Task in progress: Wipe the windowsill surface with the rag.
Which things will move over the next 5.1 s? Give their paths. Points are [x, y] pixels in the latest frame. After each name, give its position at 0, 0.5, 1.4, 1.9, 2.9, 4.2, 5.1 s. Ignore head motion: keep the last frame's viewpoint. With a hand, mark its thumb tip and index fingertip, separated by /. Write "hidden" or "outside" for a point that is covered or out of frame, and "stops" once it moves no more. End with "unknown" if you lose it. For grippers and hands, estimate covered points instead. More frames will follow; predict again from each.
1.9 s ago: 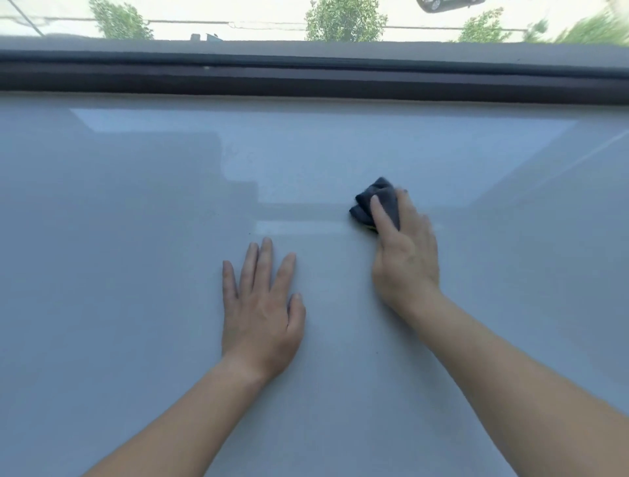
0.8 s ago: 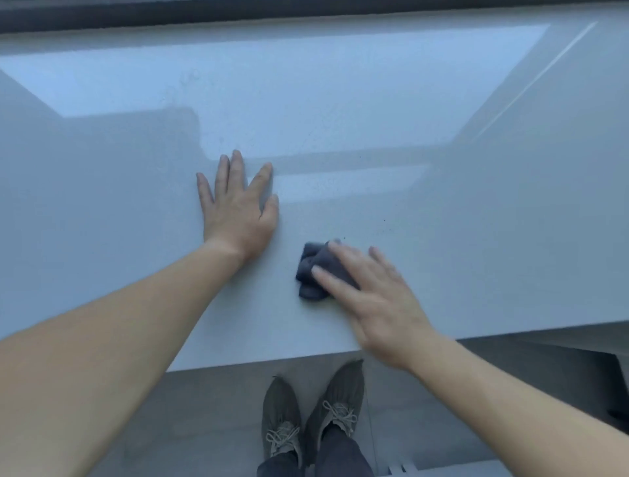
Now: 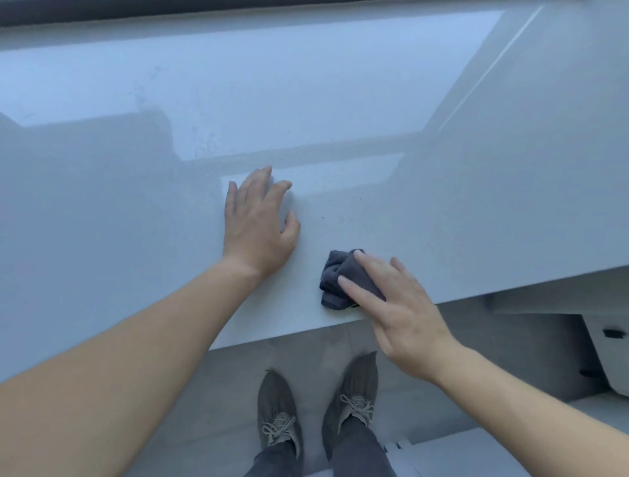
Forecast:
dark gray rag: [349, 279] [364, 210] [361, 91] [362, 28] [378, 4] [387, 92] [393, 181]
left hand: [289, 211]/[285, 182] [295, 187]/[287, 162] [299, 176]/[283, 157] [281, 55]/[269, 35] [284, 54]/[263, 33] [353, 137]/[331, 113] [359, 203]/[341, 178]
right hand: [380, 306]/[346, 275] [401, 231]/[364, 201] [384, 115]/[358, 88] [376, 55]/[361, 21] [390, 26]/outside [414, 119]/[387, 92] [415, 213]/[396, 180]

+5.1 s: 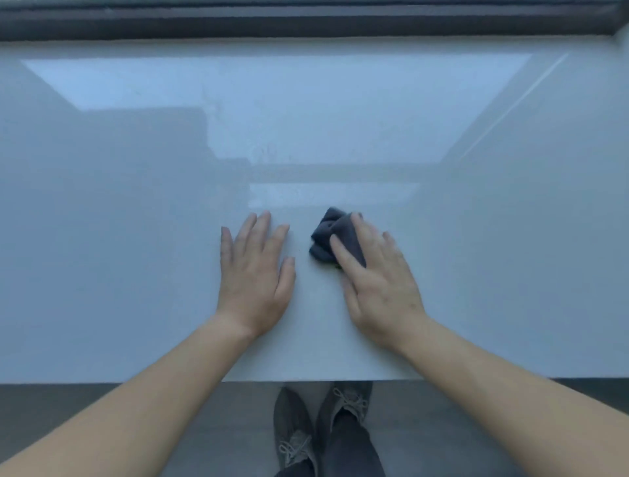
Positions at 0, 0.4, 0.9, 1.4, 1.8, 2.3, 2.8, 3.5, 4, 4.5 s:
dark gray rag: [336, 237] [334, 260] [318, 338] [396, 341] [401, 322] [418, 220] [442, 124] [377, 74] [373, 52] [476, 60]
left hand: [287, 259]/[282, 226] [284, 265]/[283, 227] [290, 269]/[284, 228] [286, 266]/[273, 226] [357, 222]/[342, 185] [362, 227]/[345, 189] [362, 215]/[342, 194] [353, 102]/[338, 76] [352, 102]/[336, 75] [357, 96]/[338, 75]
right hand: [354, 275]/[339, 236] [348, 300]/[339, 258] [340, 377]/[318, 334] [426, 373]/[397, 337] [438, 353]/[401, 319] [456, 242]/[420, 212] [461, 153]/[440, 122] [398, 99]/[376, 74] [394, 70]/[374, 53] [494, 78]/[476, 57]

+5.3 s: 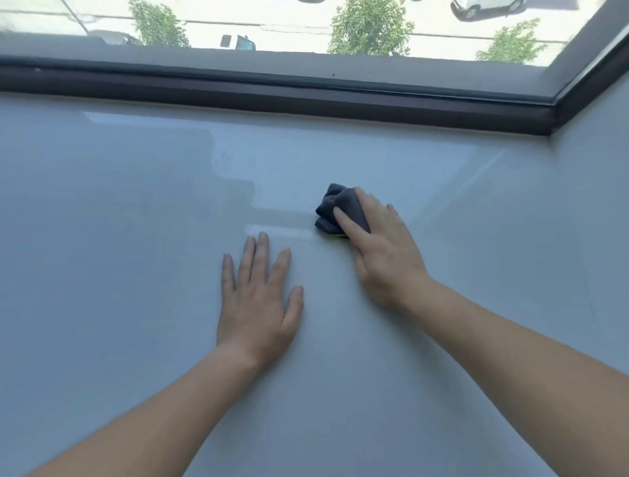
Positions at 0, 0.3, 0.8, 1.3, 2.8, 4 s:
dark gray rag: [342, 210] [376, 152] [358, 232] [328, 318] [401, 455] [437, 292]
left hand: [296, 286]/[282, 248] [297, 286]/[283, 246] [292, 285]/[285, 246] [274, 359]/[276, 315] [303, 417]/[313, 365] [358, 327]/[351, 283]
right hand: [363, 243]/[342, 208] [380, 183]/[371, 144] [378, 270]/[359, 230] [353, 360]/[330, 314] outside/[411, 456] [443, 326]/[443, 287]

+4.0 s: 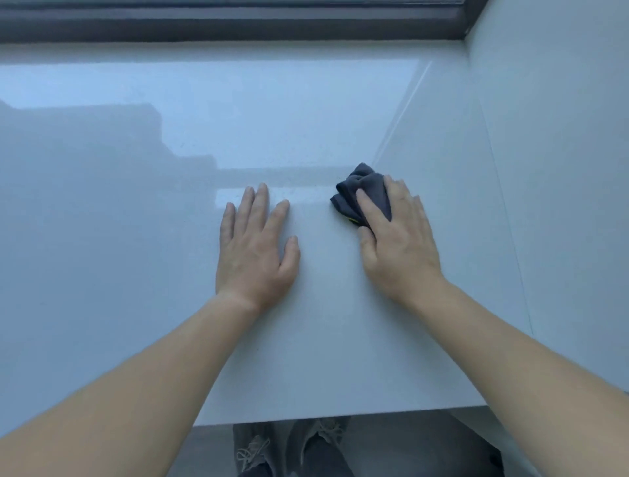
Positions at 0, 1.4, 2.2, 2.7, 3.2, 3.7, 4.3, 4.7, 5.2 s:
dark gray rag: [362, 196] [370, 59] [429, 48] [428, 57] [398, 77] [409, 90] [411, 137] [429, 162] [446, 204]
left hand: [290, 237]/[282, 200] [271, 126]/[263, 96] [313, 119]/[312, 93] [320, 120]/[316, 90] [320, 115]/[317, 87] [321, 110]/[318, 83] [323, 109]/[319, 81] [338, 124]/[336, 101] [351, 253]/[348, 213]
right hand: [370, 225]/[367, 190] [370, 76]/[364, 44] [414, 69]/[423, 42] [403, 69]/[414, 64] [378, 101]/[386, 83] [394, 113]/[397, 96] [400, 163]/[397, 141] [410, 186]/[416, 163] [426, 233]/[431, 203]

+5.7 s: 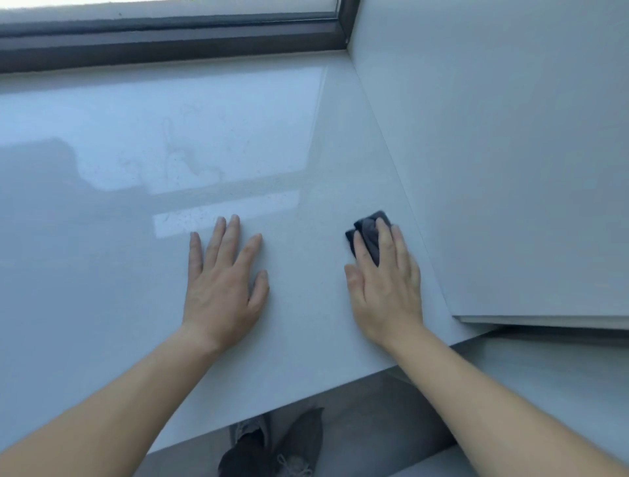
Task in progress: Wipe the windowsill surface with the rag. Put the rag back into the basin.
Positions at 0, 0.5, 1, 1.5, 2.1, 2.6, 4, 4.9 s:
dark gray rag: [371, 239] [379, 235] [379, 199] [316, 326] [410, 323] [271, 414] hidden hidden
left hand: [260, 272]/[254, 237] [262, 294]/[255, 252] [258, 297]/[251, 255] [241, 304]/[245, 272] [242, 367]/[247, 317] [232, 392]/[232, 355] unknown
right hand: [353, 265]/[361, 233] [356, 259]/[368, 229] [363, 219]/[371, 194] [312, 371]/[304, 330] [391, 347]/[398, 312] [296, 438]/[277, 402] unknown

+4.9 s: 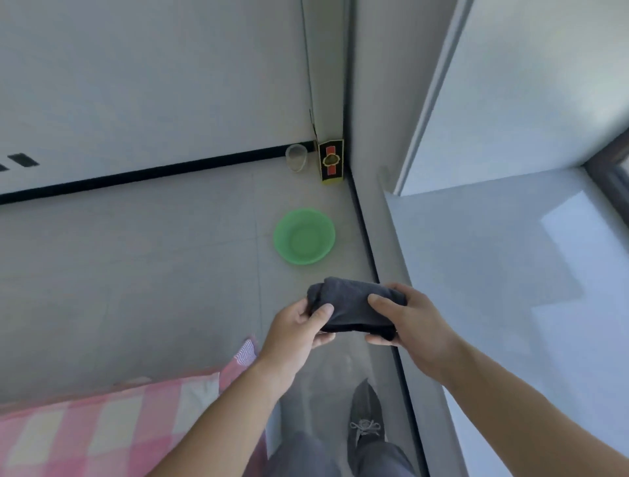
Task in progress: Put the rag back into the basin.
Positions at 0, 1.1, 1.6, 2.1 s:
dark gray rag: [353, 306] [296, 121] [285, 189] [301, 232]
left hand: [328, 308]/[335, 301] [283, 117]/[277, 116] [279, 181]/[277, 179] [296, 228]/[294, 223]
right hand: [370, 298]/[368, 295] [303, 123]/[309, 126] [288, 195]/[291, 200] [305, 235]/[310, 239]

